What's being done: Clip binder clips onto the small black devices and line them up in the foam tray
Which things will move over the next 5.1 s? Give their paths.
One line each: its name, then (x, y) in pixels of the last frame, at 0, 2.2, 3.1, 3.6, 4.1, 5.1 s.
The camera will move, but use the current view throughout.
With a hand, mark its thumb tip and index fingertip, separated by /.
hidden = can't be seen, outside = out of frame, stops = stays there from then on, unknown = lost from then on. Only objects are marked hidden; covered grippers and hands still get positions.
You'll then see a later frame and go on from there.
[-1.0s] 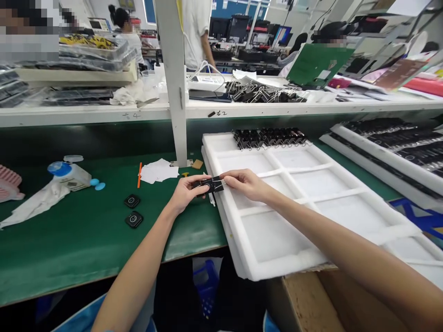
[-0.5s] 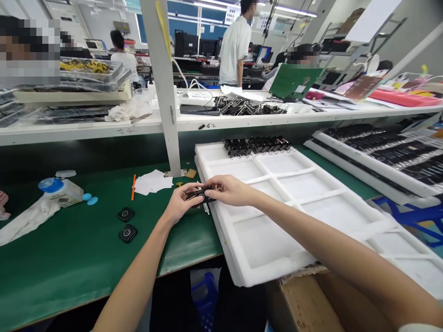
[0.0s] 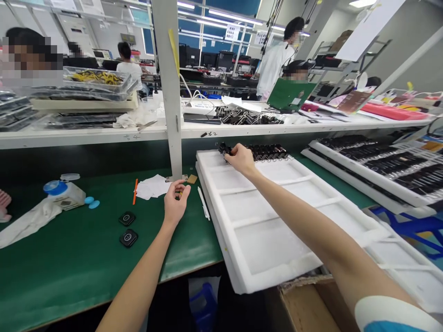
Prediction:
small black device: (128, 238) (128, 240) (154, 224) (171, 214) (193, 180) (196, 187)
black binder clip: hidden hidden (294, 305) (308, 302) (395, 240) (208, 186)
left hand: (188, 185)/(185, 181) (131, 237)/(124, 235) unknown

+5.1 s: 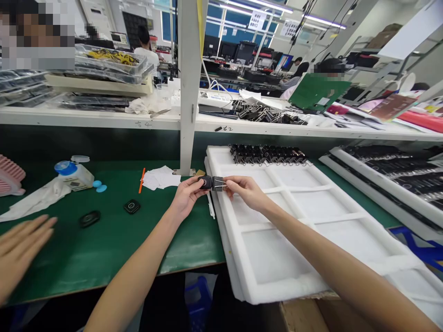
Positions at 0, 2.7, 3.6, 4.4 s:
small black device: (206, 183) (196, 180) (208, 192) (229, 154)
black binder clip: (218, 184) (189, 183) (199, 192) (223, 153)
black binder clip: hidden (421, 251) (221, 193) (235, 157)
left hand: (205, 180)/(205, 179) (203, 180)/(199, 175) (213, 193)/(215, 185) (196, 174)/(194, 170)
right hand: (226, 181)/(220, 185) (418, 252)/(399, 242) (229, 189)/(224, 194) (239, 156)/(237, 160)

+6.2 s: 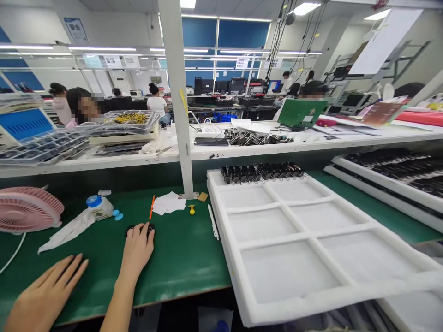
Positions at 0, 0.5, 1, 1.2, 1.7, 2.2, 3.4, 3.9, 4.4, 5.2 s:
small black device: (149, 229) (152, 236) (150, 248) (151, 248) (172, 215) (183, 214) (183, 211) (179, 216) (180, 215) (182, 221)
black binder clip: hidden hidden hidden (291, 243) (198, 206) (193, 212) (179, 209) (173, 219) (174, 218) (174, 223)
black binder clip: hidden hidden hidden hidden hidden hidden hidden hidden (415, 290) (194, 217)
left hand: (152, 231)/(150, 224) (161, 233)/(156, 226) (157, 246)/(154, 240) (157, 247)/(153, 241) (174, 213)/(174, 209) (187, 211)/(187, 206) (189, 212)/(182, 204) (184, 215)/(182, 209) (184, 217)/(182, 210) (181, 222)/(185, 214)

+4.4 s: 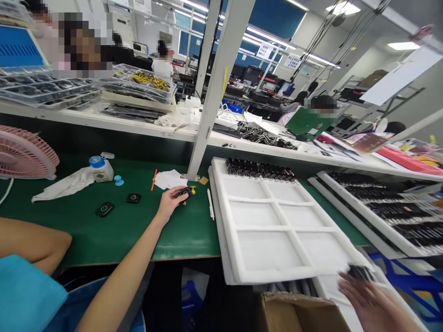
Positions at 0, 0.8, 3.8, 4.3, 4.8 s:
small black device: (185, 192) (189, 198) (224, 165) stops
small black device: (134, 198) (134, 198) (129, 208) (145, 208) (194, 211)
black binder clip: (359, 273) (202, 196) hidden hidden hidden
left hand: (190, 194)/(187, 188) (188, 198)/(190, 192) (135, 203)/(127, 205) (155, 206)/(150, 204) (197, 210)/(194, 204)
right hand: (351, 269)/(340, 268) (206, 194)/(205, 201) unknown

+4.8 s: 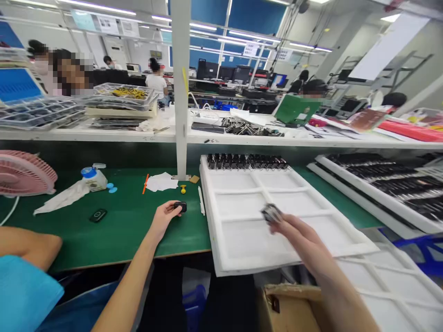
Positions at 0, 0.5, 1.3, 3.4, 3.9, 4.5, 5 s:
small black device: (180, 207) (190, 206) (195, 209) (176, 192) (177, 192) (179, 195) (186, 199)
black binder clip: (271, 215) (207, 201) (203, 207) (171, 194) (172, 193) (173, 197) (179, 199)
black binder clip: hidden hidden hidden hidden hidden (288, 201) (197, 193)
left hand: (183, 206)/(181, 202) (191, 204)/(190, 200) (198, 207)/(196, 203) (181, 192)/(177, 187) (180, 191)/(178, 186) (183, 195)/(183, 187) (186, 200)/(188, 192)
right hand: (266, 214)/(263, 223) (215, 195)/(218, 207) (209, 204)/(205, 208) unknown

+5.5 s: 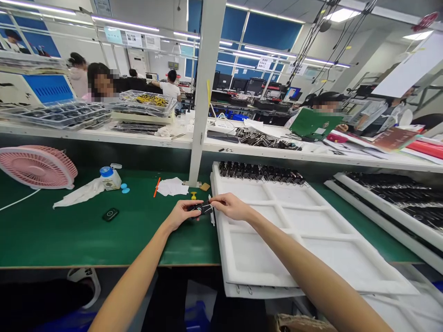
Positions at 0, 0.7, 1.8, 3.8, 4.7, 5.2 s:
small black device: (199, 209) (235, 185) (326, 191) (320, 200) stops
small black device: (111, 214) (111, 214) hidden (141, 207) (223, 250) (227, 253)
black binder clip: (192, 208) (227, 183) (323, 185) (316, 196) stops
black binder clip: (207, 208) (245, 187) (331, 197) (325, 206) stops
black binder clip: hidden hidden hidden outside (237, 252) (237, 256)
left hand: (202, 212)/(204, 202) (190, 193)/(194, 187) (194, 195)/(195, 188) (146, 207)/(139, 199) (227, 250)/(223, 236) (233, 255)/(226, 239)
right hand: (212, 202)/(210, 209) (248, 183)/(246, 195) (321, 202)/(326, 199) outside (250, 250)/(237, 247) (247, 254)/(235, 247)

